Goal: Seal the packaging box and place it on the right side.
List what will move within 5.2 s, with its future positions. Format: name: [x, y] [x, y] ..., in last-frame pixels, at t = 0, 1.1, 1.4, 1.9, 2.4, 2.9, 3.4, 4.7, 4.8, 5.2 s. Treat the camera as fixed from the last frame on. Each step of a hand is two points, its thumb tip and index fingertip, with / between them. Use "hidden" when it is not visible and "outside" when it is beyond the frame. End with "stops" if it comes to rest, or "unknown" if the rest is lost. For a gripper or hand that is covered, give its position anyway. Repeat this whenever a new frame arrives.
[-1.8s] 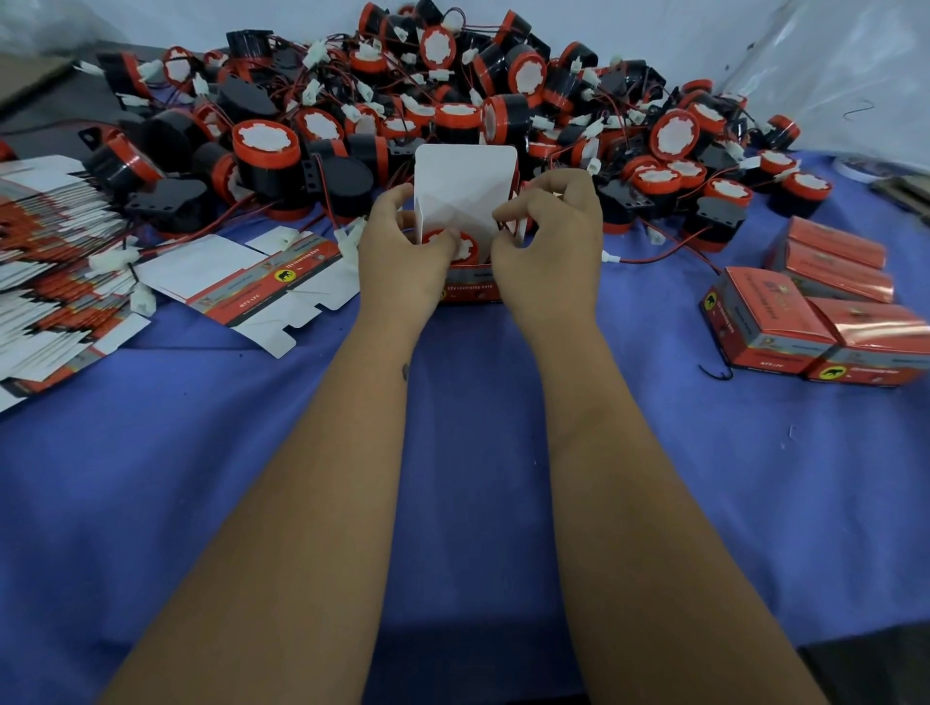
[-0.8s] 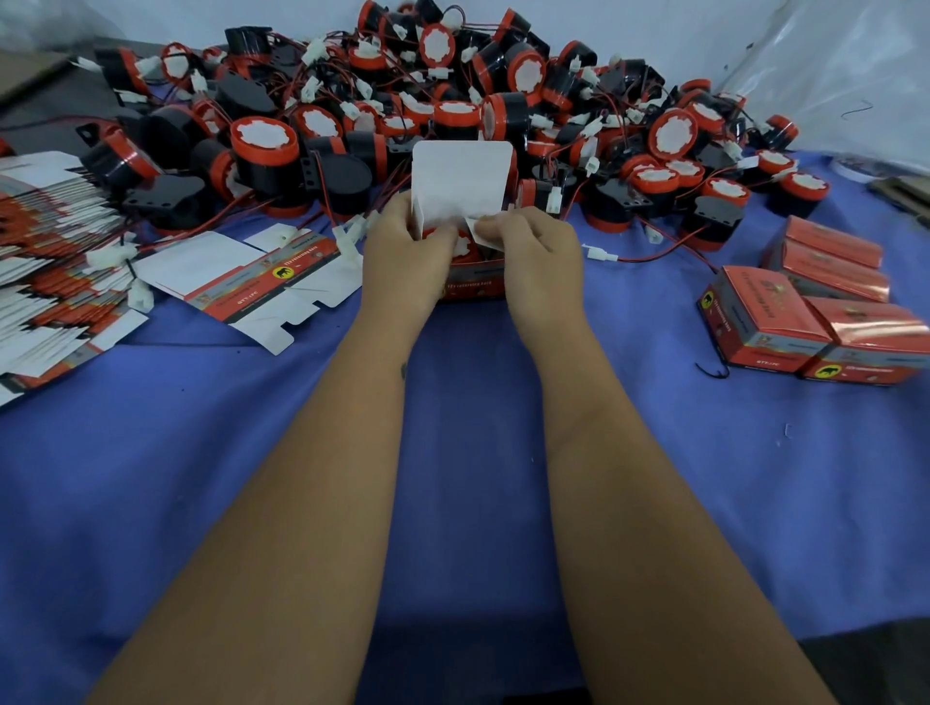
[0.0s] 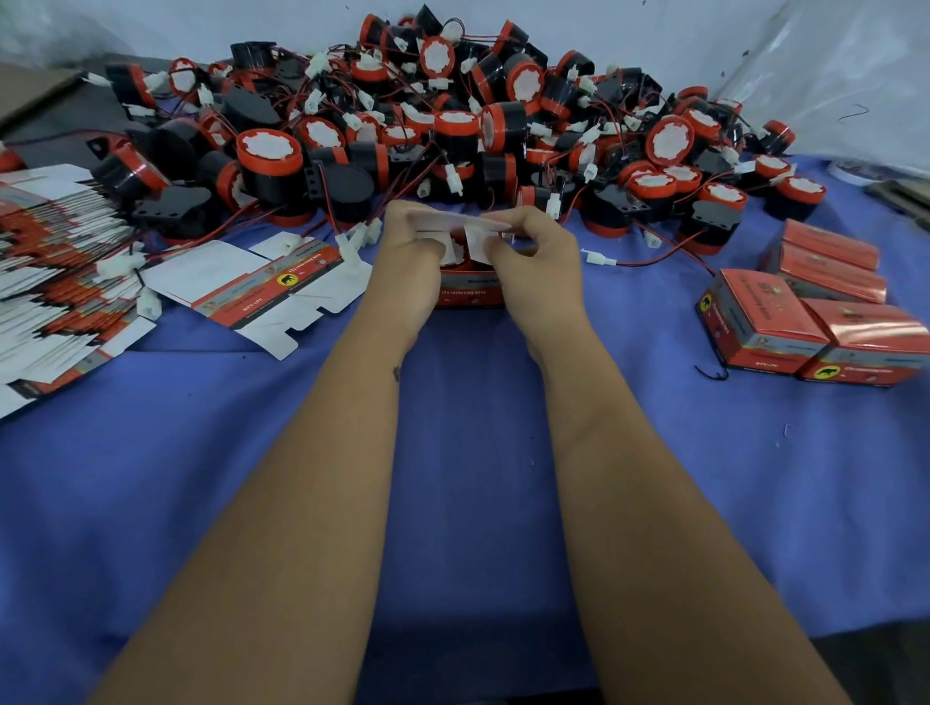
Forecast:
red packaging box: [468, 270] [474, 250] [475, 252] [470, 255] [470, 254] [470, 255] [470, 254] [642, 315] [672, 318] [718, 331]
left hand: [430, 253]/[441, 221] [441, 234]/[457, 203] [452, 245]/[457, 204] [463, 229]/[456, 210] [431, 231]/[455, 200] [431, 240]/[459, 208] [422, 253]/[463, 222] [404, 191]/[457, 206] [422, 198]/[471, 216] [396, 207]/[425, 198]
right hand: [494, 242]/[480, 228] [496, 251]/[489, 217] [491, 253]/[489, 212] [500, 246]/[480, 215] [503, 239]/[488, 215] [496, 249]/[489, 224] [515, 275]/[489, 243] [523, 228]/[515, 231] [583, 244]/[577, 249] [452, 257]/[439, 240]

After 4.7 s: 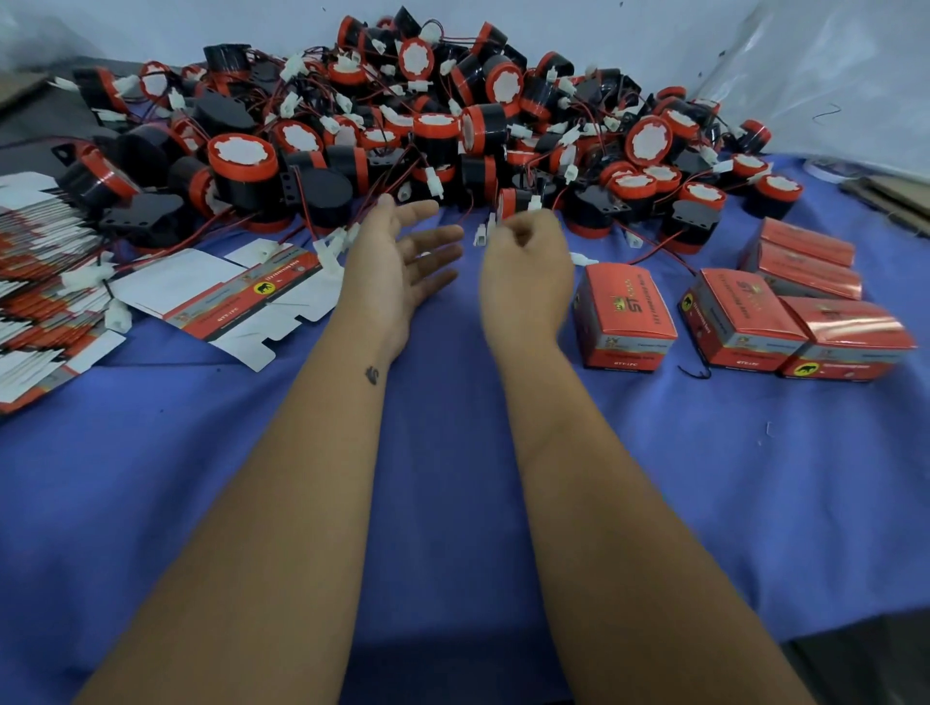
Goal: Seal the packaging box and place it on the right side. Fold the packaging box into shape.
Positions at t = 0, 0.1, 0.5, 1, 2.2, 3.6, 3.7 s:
red packaging box: [625, 317] [655, 319] [700, 331] stops
red packaging box: [237, 297] [237, 297] [237, 297] [231, 305] [415, 187] [481, 192] [473, 195]
left hand: [382, 196]/[437, 210] [401, 202]/[451, 220] [375, 212]/[404, 202] [315, 222]/[313, 233] [412, 230]/[355, 176] [479, 235]/[432, 163] [480, 251]/[436, 184]
right hand: [504, 231]/[496, 235] [565, 246]/[558, 252] [433, 262]/[420, 244] [326, 328]/[327, 296] [503, 225]/[493, 221] [475, 219]/[492, 191] [466, 227]/[493, 192]

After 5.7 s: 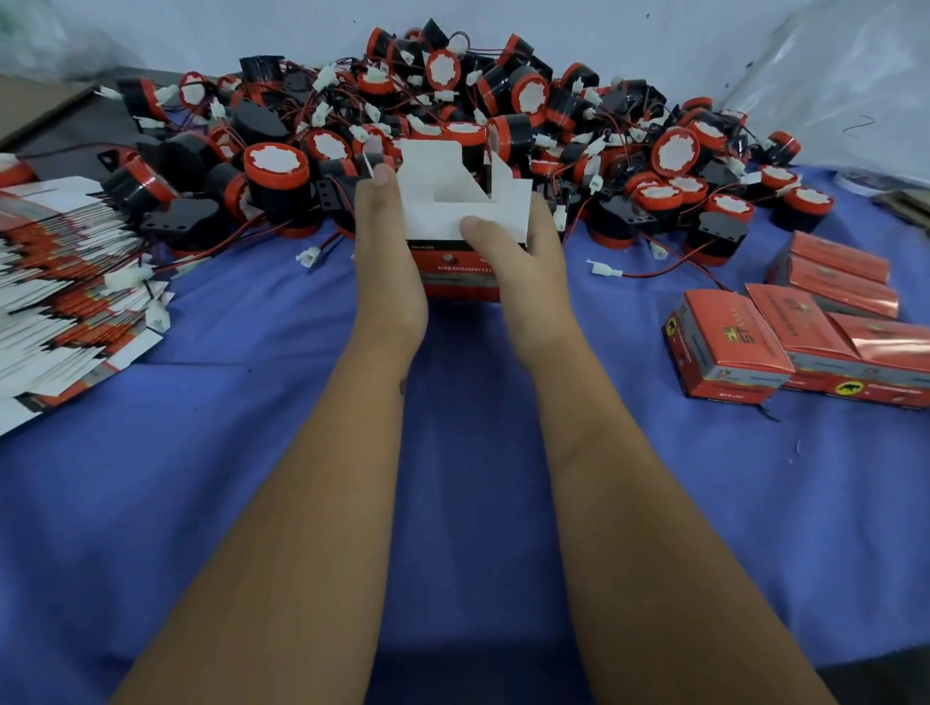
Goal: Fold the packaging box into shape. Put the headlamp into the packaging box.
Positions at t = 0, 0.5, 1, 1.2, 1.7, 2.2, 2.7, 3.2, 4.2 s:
red packaging box: [453, 240] [465, 238] [472, 256] [473, 259] [477, 262] [475, 262] [476, 267] [474, 239] [432, 197]
right hand: [451, 217]/[464, 194] [471, 206]/[479, 187] [477, 238]/[484, 204] [473, 241]/[480, 209] [507, 210]/[490, 188] [487, 244]/[485, 188] [491, 252]/[493, 218] [539, 202]/[492, 216] [569, 255]/[586, 238]

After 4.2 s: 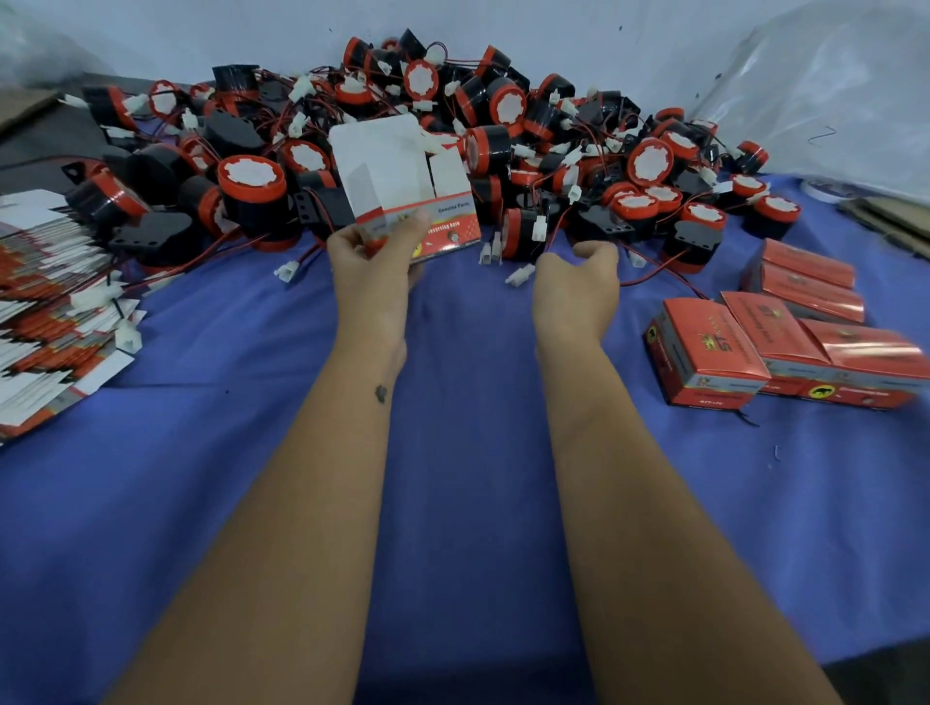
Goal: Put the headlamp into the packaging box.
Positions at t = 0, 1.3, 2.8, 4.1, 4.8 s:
red packaging box: [413, 211] [419, 226] [397, 233] [427, 276] [444, 293]
red and black headlamp: [525, 235] [563, 213] [377, 223] [415, 267] [419, 275]
left hand: [420, 213]/[384, 223] [447, 237]/[404, 223] [399, 250]/[390, 194] [419, 278]/[411, 229] [440, 271]/[422, 222]
right hand: [550, 266]/[567, 249] [572, 205]/[567, 221] [541, 225]/[510, 234] [564, 248]/[564, 218] [513, 208]/[502, 211]

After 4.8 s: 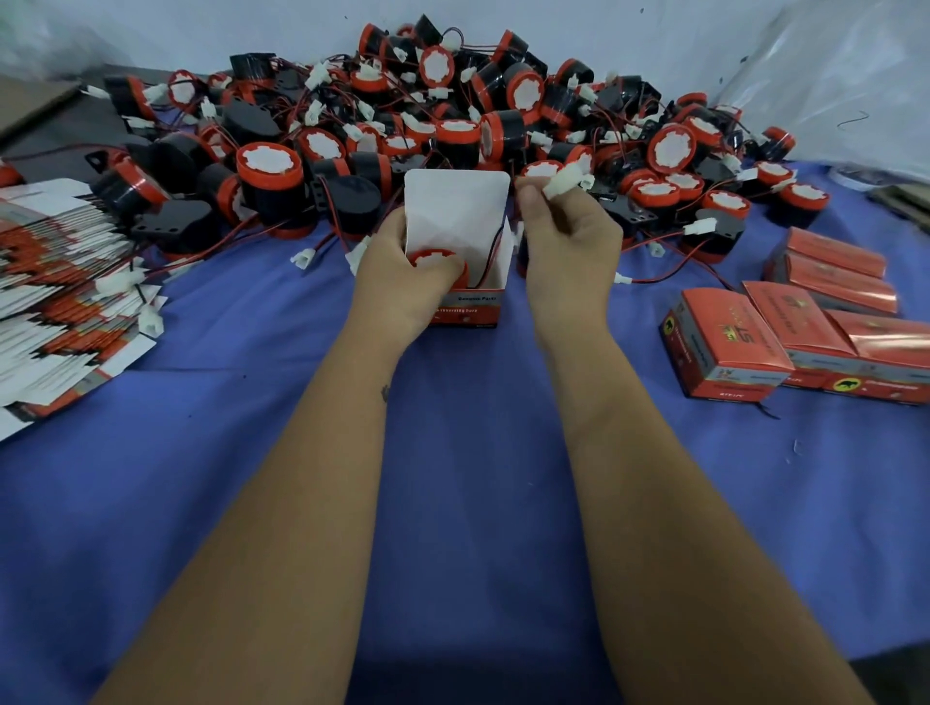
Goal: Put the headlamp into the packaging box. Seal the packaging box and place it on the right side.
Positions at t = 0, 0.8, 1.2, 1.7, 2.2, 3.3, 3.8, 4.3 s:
left hand: [456, 258]/[438, 209] [476, 257]/[447, 198] [465, 252]/[433, 197] [453, 218]/[431, 197] [444, 227]/[438, 202] [436, 252]/[441, 233] [416, 242]/[429, 224] [468, 274]/[456, 226]
right hand: [531, 194]/[519, 197] [489, 200]/[478, 206] [471, 238]/[470, 208] [472, 250]/[466, 246] [477, 254]/[468, 229] [517, 268]/[479, 244] [484, 258]/[473, 236] [489, 275]/[473, 234]

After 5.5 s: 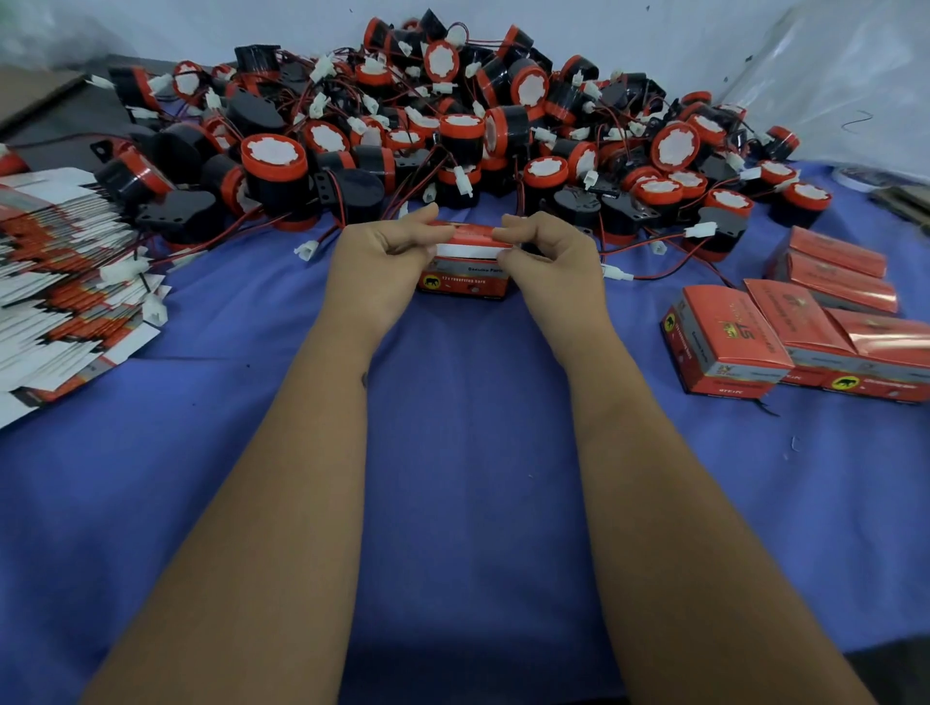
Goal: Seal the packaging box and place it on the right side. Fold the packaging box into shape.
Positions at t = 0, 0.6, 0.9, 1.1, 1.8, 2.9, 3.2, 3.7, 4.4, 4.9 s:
red packaging box: [468, 262] [477, 261] [474, 259] [475, 257] [507, 276] [755, 273] [755, 273] hidden hidden hidden
bunch of flat box blanks: hidden hidden hidden hidden hidden hidden outside outside outside [82, 231]
left hand: [427, 248]/[451, 211] [457, 263]/[460, 236] [455, 259]/[457, 230] [438, 269]/[461, 234] [469, 248]/[495, 233] [404, 246]/[454, 228] [204, 243]/[229, 223] outside outside [65, 186]/outside
right hand: [505, 260]/[494, 240] [523, 271]/[493, 248] [524, 272]/[492, 254] [529, 271]/[499, 254] [485, 272]/[495, 250] [468, 268]/[470, 198] [318, 304]/[310, 261] [206, 275]/[191, 246] outside [146, 275]/[169, 201]

